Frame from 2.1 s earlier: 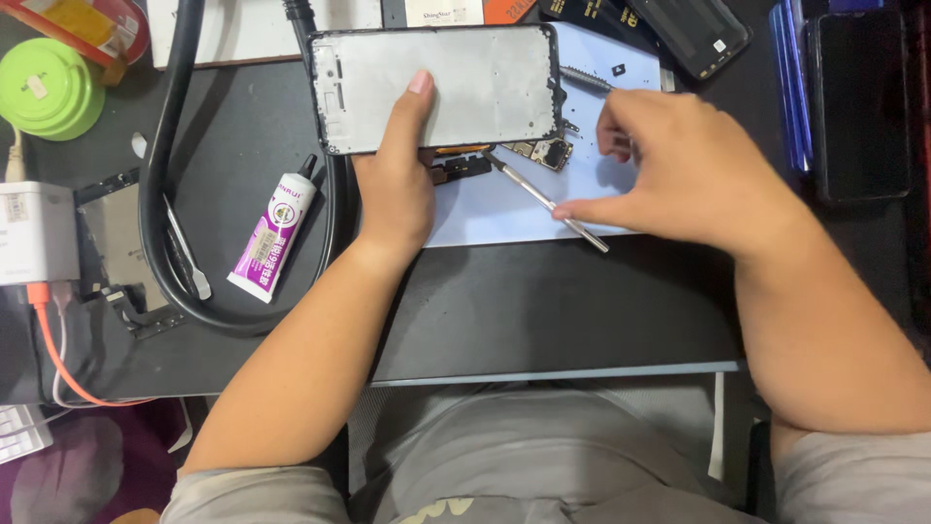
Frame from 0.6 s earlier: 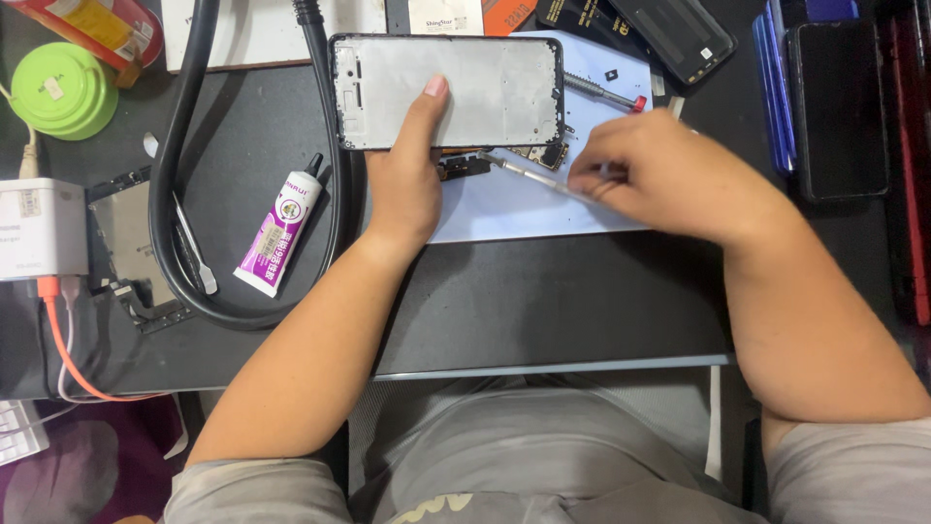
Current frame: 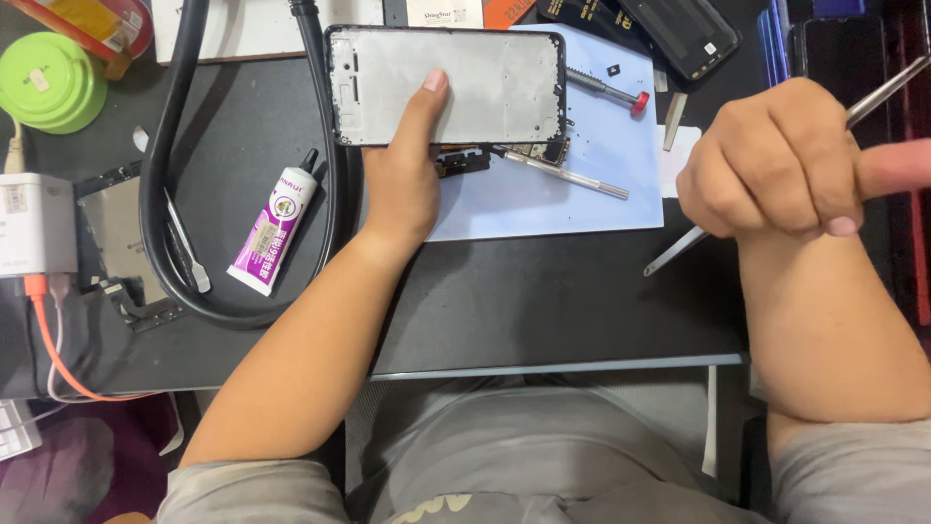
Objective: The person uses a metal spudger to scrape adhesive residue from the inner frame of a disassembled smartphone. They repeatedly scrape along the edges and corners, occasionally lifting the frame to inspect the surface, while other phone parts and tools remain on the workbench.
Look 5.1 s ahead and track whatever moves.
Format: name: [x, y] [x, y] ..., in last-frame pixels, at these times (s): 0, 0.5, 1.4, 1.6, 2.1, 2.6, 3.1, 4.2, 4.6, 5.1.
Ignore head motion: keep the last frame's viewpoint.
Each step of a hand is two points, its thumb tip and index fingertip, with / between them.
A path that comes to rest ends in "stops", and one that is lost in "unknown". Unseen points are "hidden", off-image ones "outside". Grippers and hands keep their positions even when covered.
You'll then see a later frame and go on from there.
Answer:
smartphone inner frame: [445, 86] [441, 87] [492, 223] [495, 200] [485, 192] [484, 198] stops
silver craft knife: [560, 173] [560, 173] [560, 173] [560, 173] [560, 173] [567, 146] [554, 134] [549, 147] stops
long flat metal spudger: [787, 167] [789, 192] [661, 248] [649, 224] [648, 185] [673, 173] [695, 161] [669, 157] stops
left hand: [434, 82]/[435, 63] [431, 83]/[435, 64] [495, 273]/[509, 277] [513, 297]/[483, 269] [476, 230]/[498, 180] [479, 237]/[500, 187] [480, 239]/[497, 186] [472, 240]/[497, 190] [474, 245]/[497, 192] [477, 238]/[496, 193]
right hand: outside/[844, 231] outside/[841, 258] [581, 234]/[557, 222] [574, 218]/[550, 205] [585, 210]/[612, 153] [609, 182]/[593, 158] [612, 168]/[604, 145] [599, 181]/[570, 163] [590, 181]/[564, 165] [595, 172]/[590, 151]

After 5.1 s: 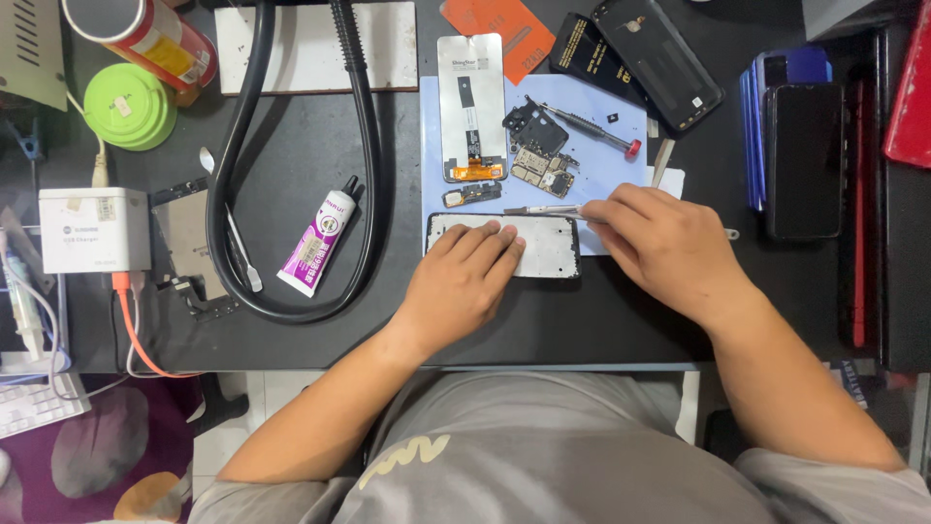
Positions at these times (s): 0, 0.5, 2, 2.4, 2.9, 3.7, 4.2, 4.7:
silver craft knife: [560, 210] [559, 211] [559, 212] [556, 213] [554, 212] [565, 173] stops
long flat metal spudger: [650, 224] [654, 226] [655, 219] [644, 220] [639, 214] [641, 193] [652, 222] [652, 219]
right hand: [596, 228]/[593, 213] [606, 238]/[582, 223] [595, 233]/[573, 224] [585, 234]/[563, 226] [579, 227]/[560, 215] [581, 194]/[573, 174] [594, 234]/[576, 223] [598, 235]/[576, 223]

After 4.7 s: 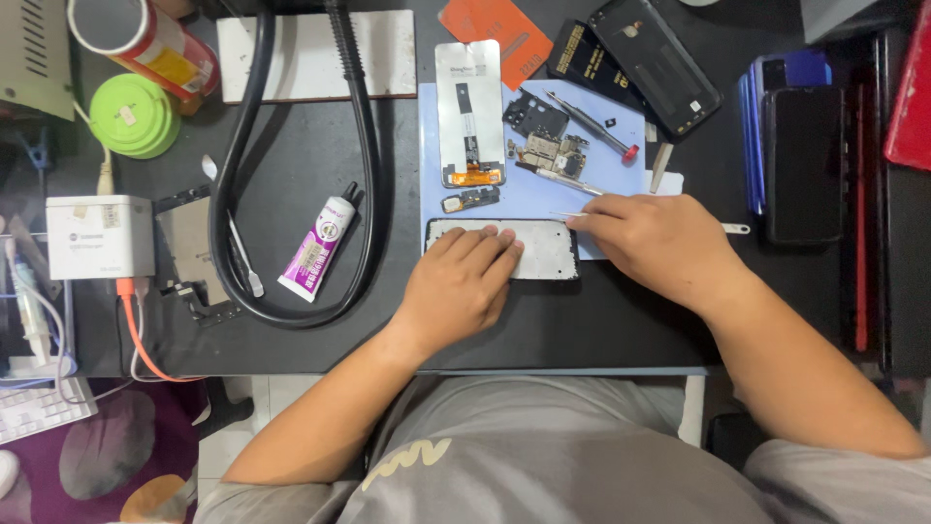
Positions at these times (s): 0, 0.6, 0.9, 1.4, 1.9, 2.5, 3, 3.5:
long flat metal spudger: [652, 221] [637, 218] [621, 218] [619, 216] [609, 219] [566, 212] [556, 210] [569, 191]
right hand: [598, 238]/[576, 225] [587, 236]/[567, 226] [568, 236]/[551, 227] [563, 234]/[547, 226] [553, 234]/[539, 223] [524, 225]/[516, 192] [526, 222]/[532, 183] [546, 208]/[560, 165]

